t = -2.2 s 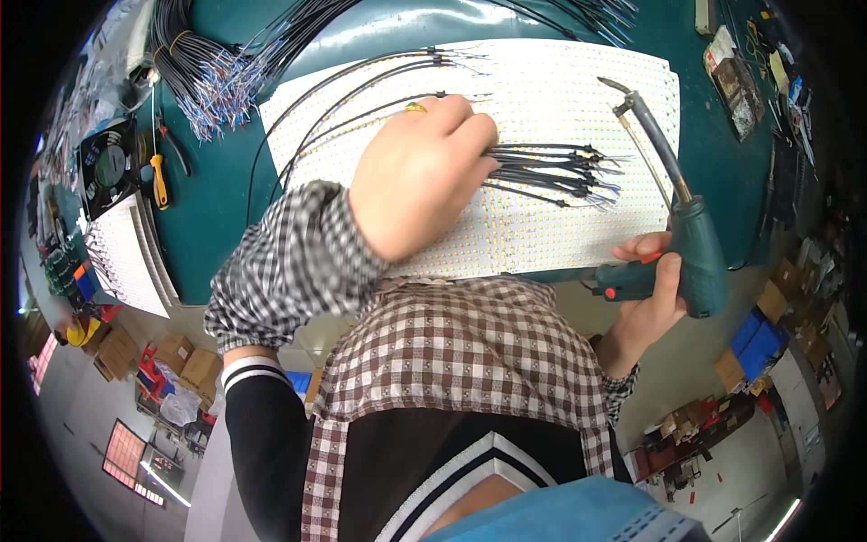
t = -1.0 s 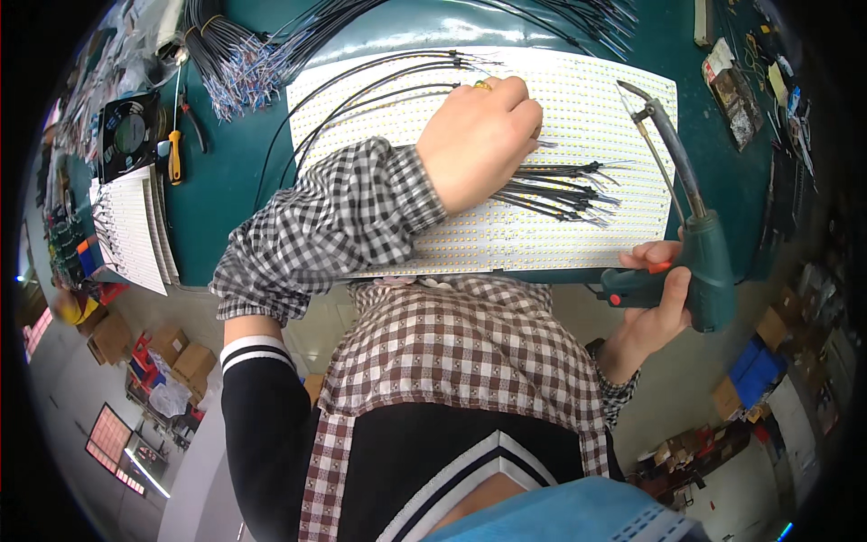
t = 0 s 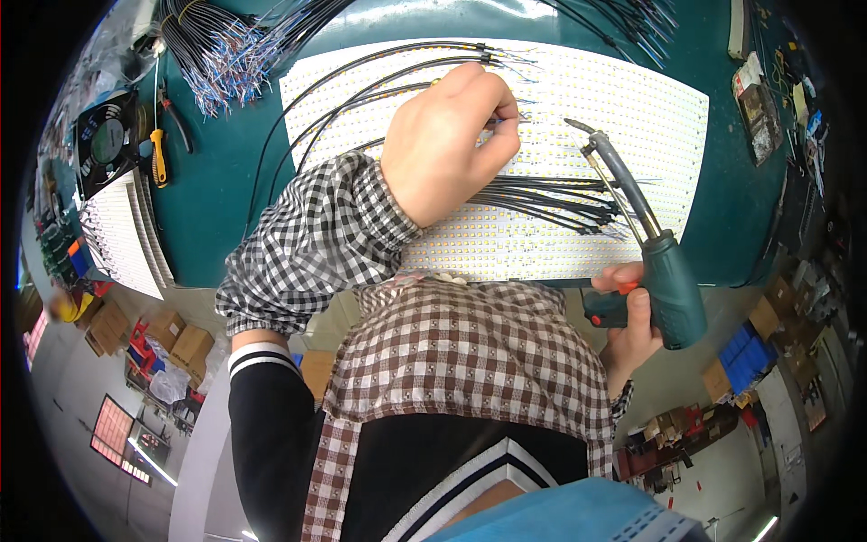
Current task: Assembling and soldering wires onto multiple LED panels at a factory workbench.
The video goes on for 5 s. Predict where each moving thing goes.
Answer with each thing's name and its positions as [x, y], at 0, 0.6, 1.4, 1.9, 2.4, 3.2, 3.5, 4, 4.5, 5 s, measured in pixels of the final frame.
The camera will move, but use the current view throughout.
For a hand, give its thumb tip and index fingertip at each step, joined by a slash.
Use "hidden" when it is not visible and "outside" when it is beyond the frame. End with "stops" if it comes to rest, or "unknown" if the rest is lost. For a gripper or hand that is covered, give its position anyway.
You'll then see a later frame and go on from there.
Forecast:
green soldering gun: [665, 262] [653, 256] [640, 250] [653, 252] [663, 251] [648, 250] [646, 248] [655, 253] [689, 264] [711, 277]
right hand: [639, 290]/[626, 271] [627, 284]/[615, 269] [613, 277]/[607, 269] [615, 279]/[617, 259] [641, 279]/[631, 248] [614, 278]/[616, 259] [609, 277]/[613, 259] [619, 278]/[617, 261] [671, 291]/[657, 260] [697, 302]/[693, 256]

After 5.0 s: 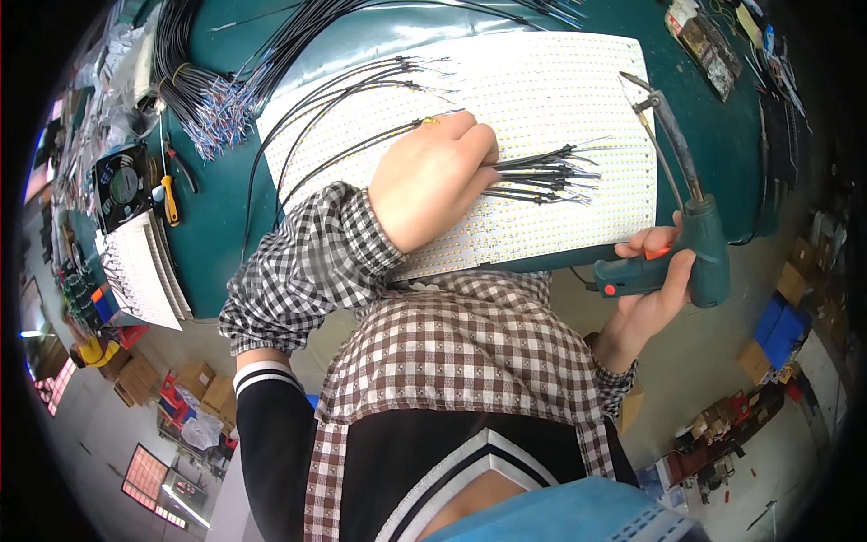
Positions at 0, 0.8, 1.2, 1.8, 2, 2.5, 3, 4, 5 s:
green soldering gun: [702, 226] [689, 295] [690, 290] [681, 263] [668, 271] [691, 200] [684, 207] [649, 257] [623, 268]
black two-wire cable: [508, 163] [473, 98] [447, 100] [423, 147] [414, 167] [387, 229] [339, 232] [356, 218] [356, 217]
left hand: [488, 171]/[484, 160] [462, 109]/[458, 93] [439, 128]/[430, 110] [400, 141]/[388, 134] [336, 186]/[347, 173] [358, 240]/[355, 231] [456, 205]/[451, 196] [468, 188]/[468, 183] [469, 187]/[468, 181]
right hand: [692, 256]/[679, 212] [686, 294]/[673, 283] [685, 292]/[670, 276] [681, 280]/[663, 246] [655, 278]/[643, 256] [689, 225]/[659, 185] [689, 240]/[652, 195] [639, 290]/[622, 261] [593, 301]/[591, 283]

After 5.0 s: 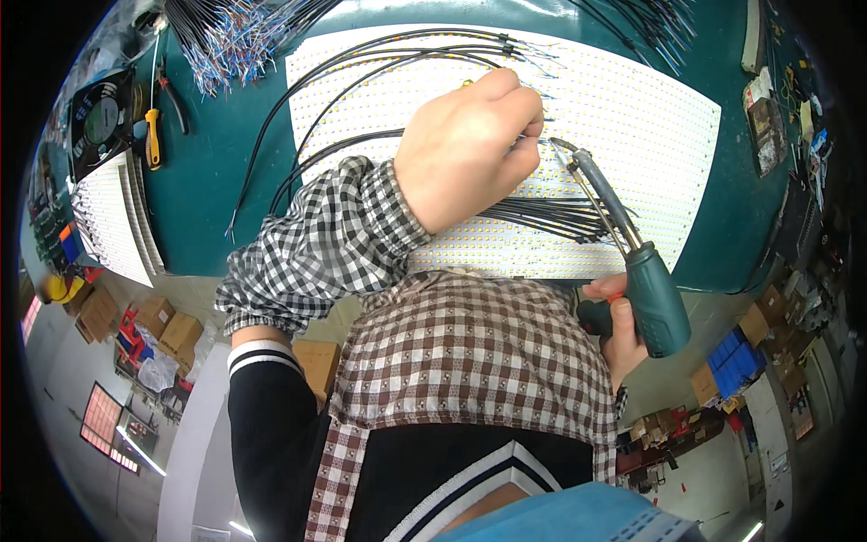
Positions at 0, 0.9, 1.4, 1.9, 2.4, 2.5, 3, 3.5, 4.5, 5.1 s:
green soldering gun: [649, 274] [671, 277] [673, 272] [672, 276] [658, 277] [658, 277] [650, 274] [647, 273] [703, 305] [711, 298]
black two-wire cable: hidden hidden hidden hidden hidden hidden hidden hidden [546, 187] [437, 168]
left hand: [522, 138]/[525, 132] [521, 142]/[527, 130] [528, 137]/[532, 131] [532, 136]/[531, 127] [534, 138]/[529, 133] [532, 137]/[530, 131] [535, 138]/[530, 132] [533, 134]/[534, 127] [526, 187]/[522, 178] [412, 166]/[404, 161]
right hand: [611, 298]/[611, 278] [643, 298]/[635, 269] [647, 293]/[643, 262] [650, 303]/[636, 273] [627, 299]/[620, 280] [628, 301]/[619, 281] [614, 297]/[612, 278] [616, 297]/[609, 283] [685, 327]/[690, 281] [693, 318]/[683, 282]

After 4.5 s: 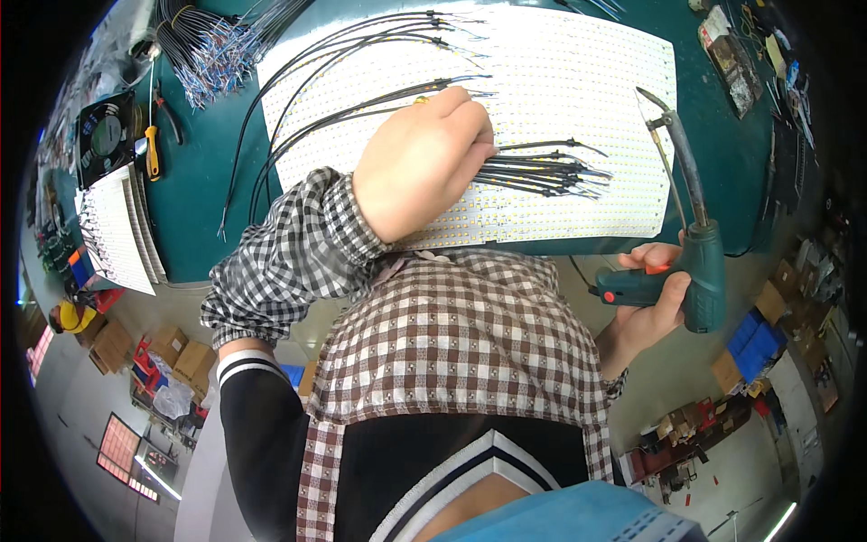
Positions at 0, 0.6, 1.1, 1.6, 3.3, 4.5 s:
green soldering gun: [702, 251] [709, 239] [698, 237] [682, 238] [621, 240] [652, 235]
black two-wire cable: [504, 148] [395, 143] [485, 119] [487, 118] hidden [493, 117]
left hand: [485, 152]/[479, 142] [372, 147]/[362, 141] [474, 120]/[468, 111] [475, 117]/[476, 106] unknown
right hand: [686, 276]/[684, 230] [693, 264]/[675, 231] [683, 265]/[677, 218] [660, 270]/[650, 235] [590, 263]/[583, 258] [623, 261]/[619, 232]

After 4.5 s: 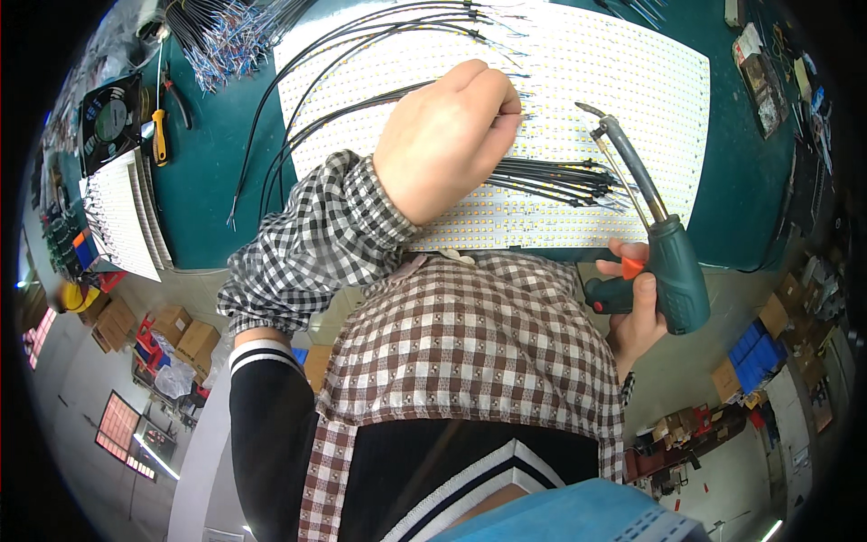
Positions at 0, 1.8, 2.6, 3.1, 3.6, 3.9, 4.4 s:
green soldering gun: [672, 248] [648, 251] [697, 260] [709, 281] [715, 262] [701, 245] [687, 253]
bunch of black cables: [507, 173] [507, 173] [533, 180] [531, 224] [491, 199] stops
black two-wire cable: [522, 117] [493, 126] [374, 153] stops
black two-wire cable: hidden hidden hidden [533, 213] [498, 148] [511, 136] [487, 131]
left hand: [508, 119]/[504, 111] [511, 123]/[503, 114] [517, 163]/[514, 150] [513, 202]/[511, 192] [475, 159]/[480, 144] [499, 132]/[498, 121] [501, 126]/[499, 117]
right hand: [641, 272]/[639, 241] [619, 273]/[607, 265] [680, 286]/[668, 250] [694, 302]/[696, 256] [697, 289]/[694, 244] [685, 272]/[684, 227] [669, 283]/[660, 238]

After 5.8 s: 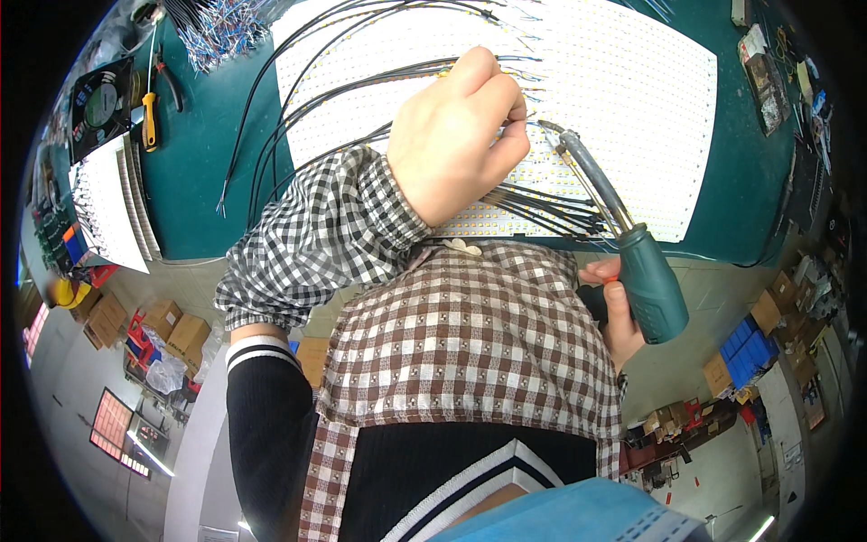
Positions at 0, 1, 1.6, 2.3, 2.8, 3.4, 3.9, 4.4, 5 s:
green soldering gun: hidden [664, 261] [667, 259] [649, 264] [642, 261] [638, 259] [653, 263] [695, 270] [710, 276]

